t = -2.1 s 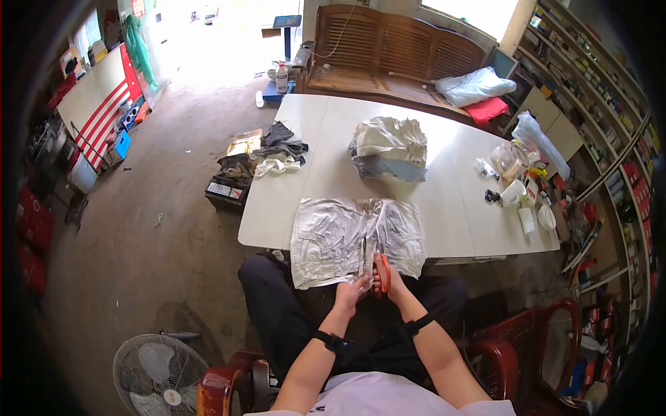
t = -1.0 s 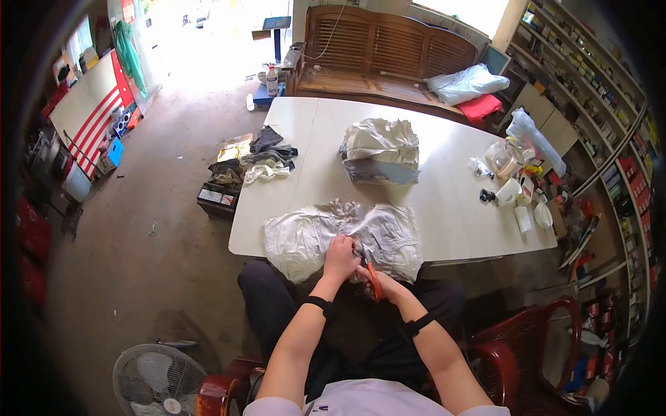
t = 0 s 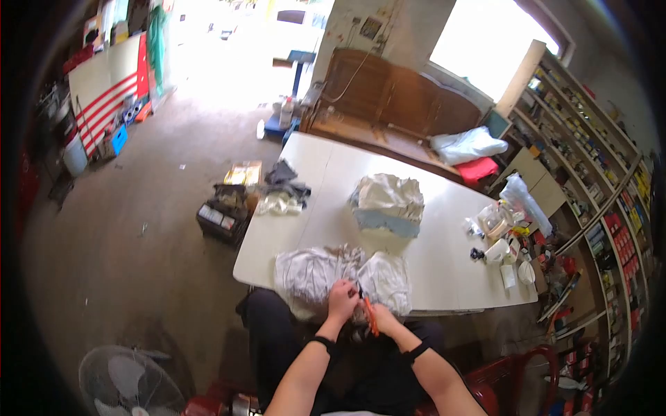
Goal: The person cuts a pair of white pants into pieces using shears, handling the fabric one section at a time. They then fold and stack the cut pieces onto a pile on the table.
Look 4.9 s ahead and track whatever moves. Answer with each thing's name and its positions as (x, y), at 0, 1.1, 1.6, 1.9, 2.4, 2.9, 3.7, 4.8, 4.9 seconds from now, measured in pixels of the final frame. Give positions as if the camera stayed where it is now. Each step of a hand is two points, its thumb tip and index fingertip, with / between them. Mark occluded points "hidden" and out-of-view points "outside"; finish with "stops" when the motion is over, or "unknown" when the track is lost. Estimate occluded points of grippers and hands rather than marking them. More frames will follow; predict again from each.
orange-handled shears: (367, 310) (403, 319) (397, 319) (381, 335) (367, 300) (367, 292) (359, 271) (354, 251) (352, 245)
left hand: (356, 294)/(354, 292) (360, 298)/(358, 298) (357, 298)/(355, 297) (356, 296)/(355, 294) (356, 296)/(352, 296) (354, 298)/(351, 297) (350, 290)/(346, 290) (347, 284)/(343, 284) (347, 285)/(342, 285)
right hand: (362, 308)/(366, 318) (412, 306)/(399, 319) (407, 308)/(392, 318) (383, 323)/(373, 335) (364, 294)/(364, 311) (361, 283)/(361, 300) (351, 261)/(358, 282) (347, 238)/(352, 257) (347, 233)/(354, 253)

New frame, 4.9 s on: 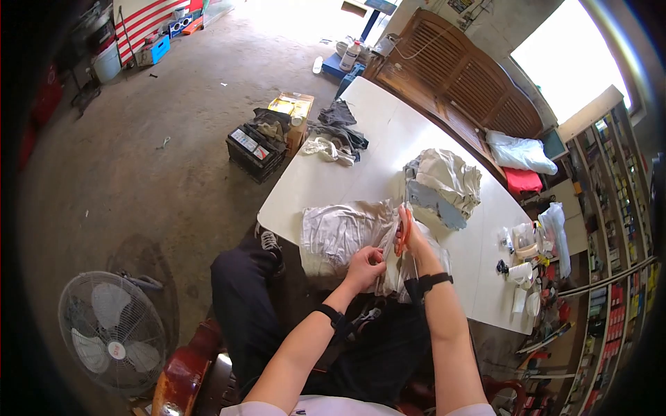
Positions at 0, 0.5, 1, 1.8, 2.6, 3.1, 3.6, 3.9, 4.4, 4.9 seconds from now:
orange-handled shears: (403, 222) (418, 211) (455, 292) (424, 289) (396, 343) (395, 330) (395, 329) (390, 336) (394, 341) (402, 340)
white pants piece: (342, 239) (344, 239) (421, 230) (389, 247) (397, 248) (396, 247) (393, 247) (401, 252) (399, 257) (398, 265)
left hand: (384, 264)/(379, 263) (382, 260)/(379, 259) (396, 247)/(396, 227) (348, 245)/(339, 233) (391, 290)/(392, 287) (387, 290)/(386, 290) (380, 293)/(384, 291) (389, 306)/(398, 296) (388, 302)/(392, 311) (391, 314)/(389, 318)
right hand: (402, 207)/(401, 230) (417, 196)/(411, 215) (462, 283)/(448, 292) (419, 281)/(422, 289) (406, 337)/(381, 348) (405, 324)/(381, 331) (409, 322)/(381, 327) (405, 327)/(383, 338) (406, 333)/(385, 345) (414, 335)/(387, 339)

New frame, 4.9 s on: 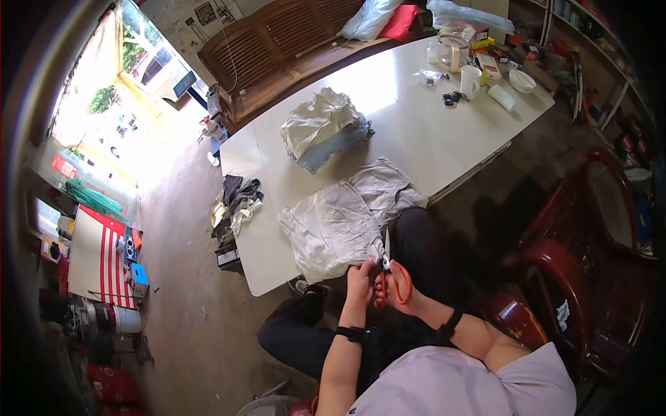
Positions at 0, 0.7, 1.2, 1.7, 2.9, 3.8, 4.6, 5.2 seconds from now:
orange-handled shears: (391, 272) (389, 278) (391, 279) (389, 273) (387, 274) (382, 273) (386, 269) (386, 225)
white pants piece: (331, 229) (328, 230) (327, 231) (330, 236) (329, 239) (325, 247) (328, 258) (333, 286)
left hand: (371, 260)/(375, 263) (361, 250)/(375, 253) (365, 251)/(373, 250) (370, 258)/(381, 266) (367, 271)/(371, 268) (364, 280)/(371, 278) (366, 293)/(370, 282) (355, 328)/(347, 301)
right hand: (396, 259)/(379, 283) (391, 265)/(382, 289) (396, 259)/(386, 288) (393, 256)/(383, 282) (389, 256)/(381, 282) (380, 255)/(381, 278) (387, 249)/(373, 277) (391, 203)/(378, 228)

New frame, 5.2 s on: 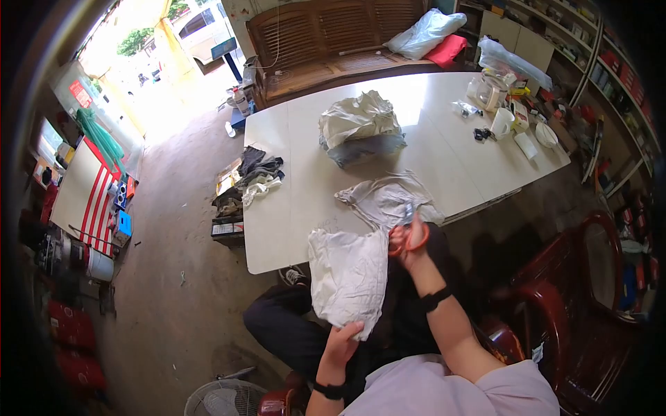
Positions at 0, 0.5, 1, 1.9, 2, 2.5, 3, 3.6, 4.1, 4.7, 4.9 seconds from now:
orange-handled shears: (408, 231) (388, 273) (414, 184) (397, 134) (390, 121) (431, 172) (435, 204) (454, 231) (412, 286) (412, 272) (414, 270)
white pants piece: (349, 278) (356, 306) (365, 224) (372, 174) (363, 166) (388, 201) (386, 206) (376, 210) stops
left hand: (363, 323)/(358, 295) (381, 309)/(377, 296) (325, 255)/(321, 243) (340, 196)/(343, 193) (323, 196)/(322, 190) (377, 226)/(375, 221) (382, 245)/(379, 240) (382, 248)/(378, 245) (384, 255)/(381, 254) (392, 253)/(391, 250) (390, 251)/(391, 247)
right hand: (418, 212)/(400, 232) (367, 290)/(373, 284) (394, 206)/(382, 193) (379, 151)/(377, 139) (373, 140)/(370, 134) (423, 189)/(425, 183) (431, 208)/(439, 204) (443, 231)/(445, 238) (406, 276)/(407, 295) (411, 258)/(408, 281) (409, 257)/(412, 277)

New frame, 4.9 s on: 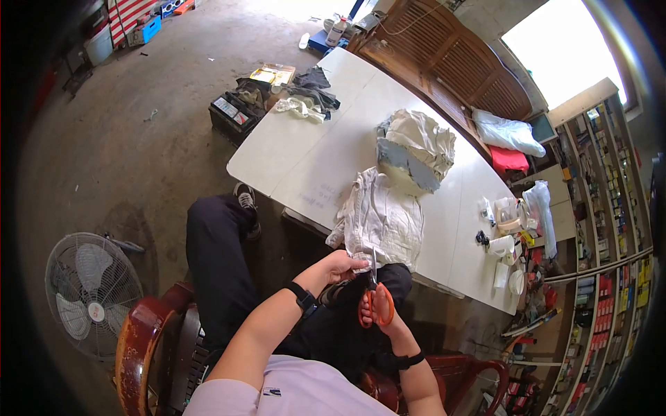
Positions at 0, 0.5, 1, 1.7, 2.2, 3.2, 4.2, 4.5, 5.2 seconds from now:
orange-handled shears: (375, 295) (371, 300) (370, 288) (383, 282) (371, 284) (381, 252) (361, 200) (364, 169) (371, 230)
white pants piece: (381, 219) (381, 221) (380, 222) (388, 221) (392, 219) (396, 215) (391, 212) (381, 205) (381, 205)
white fabric strip: hidden hidden hidden hidden hidden hidden (340, 190) (328, 209) (275, 168)
left hand: (366, 263)/(367, 260) (365, 268)/(365, 267) (358, 261)/(357, 261) (366, 203)/(369, 208) (364, 233)/(373, 212) (363, 238)/(364, 236) (312, 230)/(319, 221) (294, 238)/(299, 232) (286, 180)/(279, 173)
right hand: (380, 282)/(367, 300) (371, 288)/(364, 305) (370, 277)/(364, 293) (395, 269)/(371, 287) (381, 269)/(360, 288) (386, 236)/(375, 255) (364, 182)/(356, 204) (369, 151)/(359, 171) (379, 216)/(359, 237)

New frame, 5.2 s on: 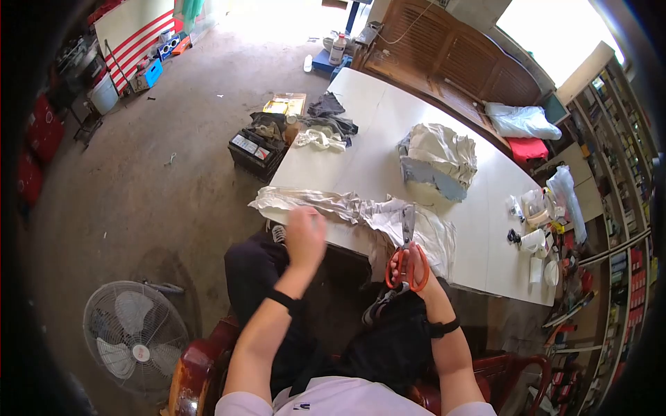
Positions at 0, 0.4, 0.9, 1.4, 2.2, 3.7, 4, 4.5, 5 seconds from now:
orange-handled shears: (407, 254) (439, 248) (449, 247) (433, 271) (412, 310) (420, 297) (408, 293) (404, 289) (386, 270)
white pants piece: (411, 231) (416, 232) (410, 237) (417, 238) (411, 245) (408, 247) (410, 255) (403, 257) (394, 259)
left hand: (321, 218)/(313, 212) (382, 251)/(376, 259) (360, 265)/(361, 270) (400, 269)/(395, 274) (398, 270)/(395, 275) (400, 279)/(399, 285) (375, 285)/(372, 290) unknown
right hand: (413, 240)/(397, 261) (436, 238)/(428, 244) (461, 233)/(441, 245) (443, 252)/(426, 262) (408, 301)/(404, 318) (418, 281)/(414, 302) (402, 277)/(401, 299) (396, 279)/(398, 301) (382, 254)/(379, 279)

